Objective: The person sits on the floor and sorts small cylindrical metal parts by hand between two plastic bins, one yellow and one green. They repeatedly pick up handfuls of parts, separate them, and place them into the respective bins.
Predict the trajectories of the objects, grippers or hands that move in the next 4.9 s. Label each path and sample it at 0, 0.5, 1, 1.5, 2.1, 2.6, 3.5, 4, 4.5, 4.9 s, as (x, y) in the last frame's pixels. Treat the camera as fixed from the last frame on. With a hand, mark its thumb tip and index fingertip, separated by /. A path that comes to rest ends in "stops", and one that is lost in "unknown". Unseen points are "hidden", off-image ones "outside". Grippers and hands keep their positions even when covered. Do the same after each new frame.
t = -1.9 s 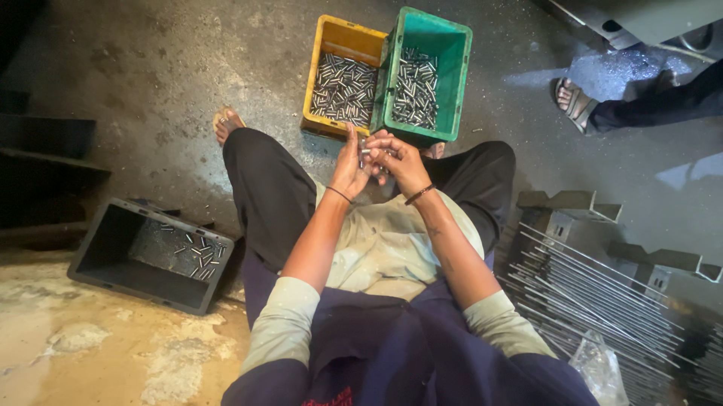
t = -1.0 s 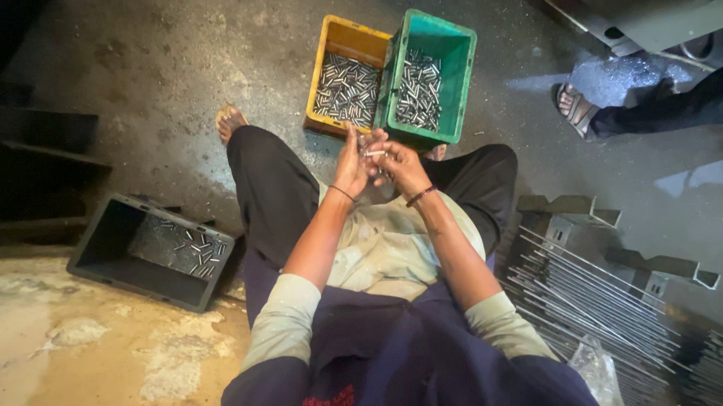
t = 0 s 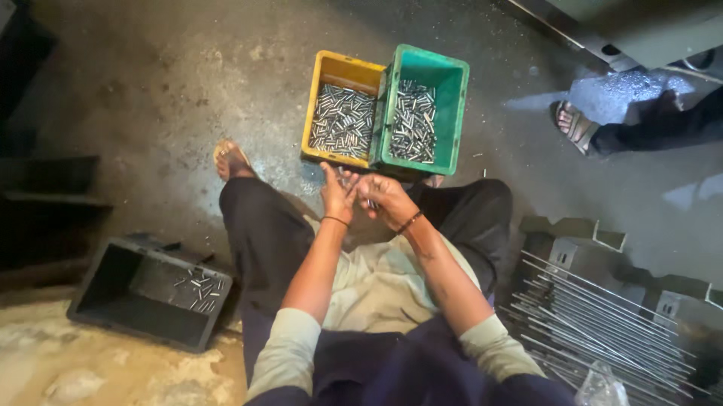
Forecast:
small bunch of metal pins: (345, 178) (339, 170) (346, 173) (354, 162) (354, 163) (352, 163) (353, 166) (352, 166) hidden hidden
handful of metal pins: hidden hidden hidden hidden hidden (398, 131) (436, 113) (425, 134) (366, 200) (357, 197)
left hand: (326, 162)/(344, 167) (321, 156)/(339, 163) (329, 156)/(346, 164) (339, 145)/(353, 153) (339, 149)/(354, 156) (337, 146)/(352, 155) (337, 151)/(353, 156) (338, 161)/(356, 160) (348, 182)/(360, 180) (340, 179)/(356, 180)
right hand: (364, 183)/(360, 180) (387, 135)/(403, 106) (382, 153)/(389, 111) (385, 146)/(393, 116) (383, 145)/(392, 117) (379, 140)/(388, 120) (464, 104)/(444, 98) (444, 118)/(430, 123) (384, 194)/(376, 188) (390, 197)/(386, 180)

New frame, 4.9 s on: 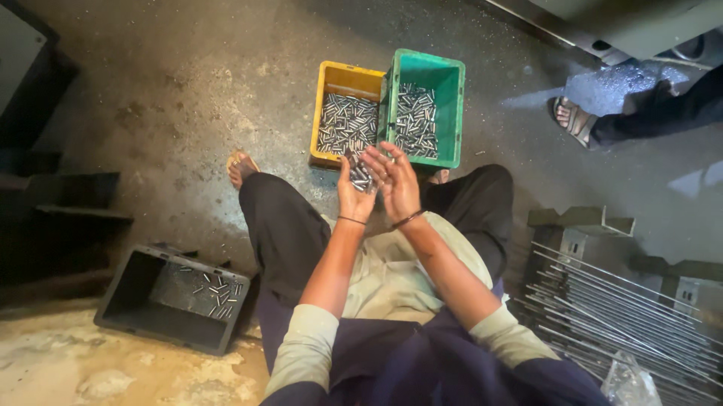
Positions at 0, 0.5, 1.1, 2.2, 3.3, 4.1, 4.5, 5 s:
left hand: (342, 158)/(358, 157) (345, 154)/(367, 164) (354, 154)/(374, 166) (353, 157)/(377, 166) (333, 150)/(355, 158) (345, 151)/(373, 160) (349, 151)/(368, 163) (345, 152)/(364, 162)
right hand: (390, 162)/(385, 148) (379, 167)/(371, 160) (381, 166)/(373, 167) (382, 173)/(377, 166) (375, 175)/(381, 175) (371, 169)/(366, 164) (372, 168)/(369, 164) (367, 180)/(371, 172)

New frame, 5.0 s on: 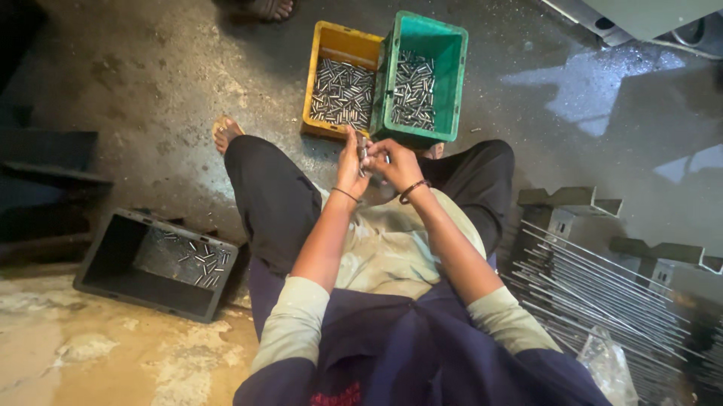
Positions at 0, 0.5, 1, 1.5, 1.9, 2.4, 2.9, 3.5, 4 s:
right hand: (367, 161)/(371, 153) (367, 168)/(363, 163) (379, 149)/(374, 146) (382, 146)/(371, 144) (376, 149)/(371, 146) (367, 162)/(379, 148) (379, 152)/(373, 147) (395, 140)/(386, 152) (372, 160)/(372, 154)

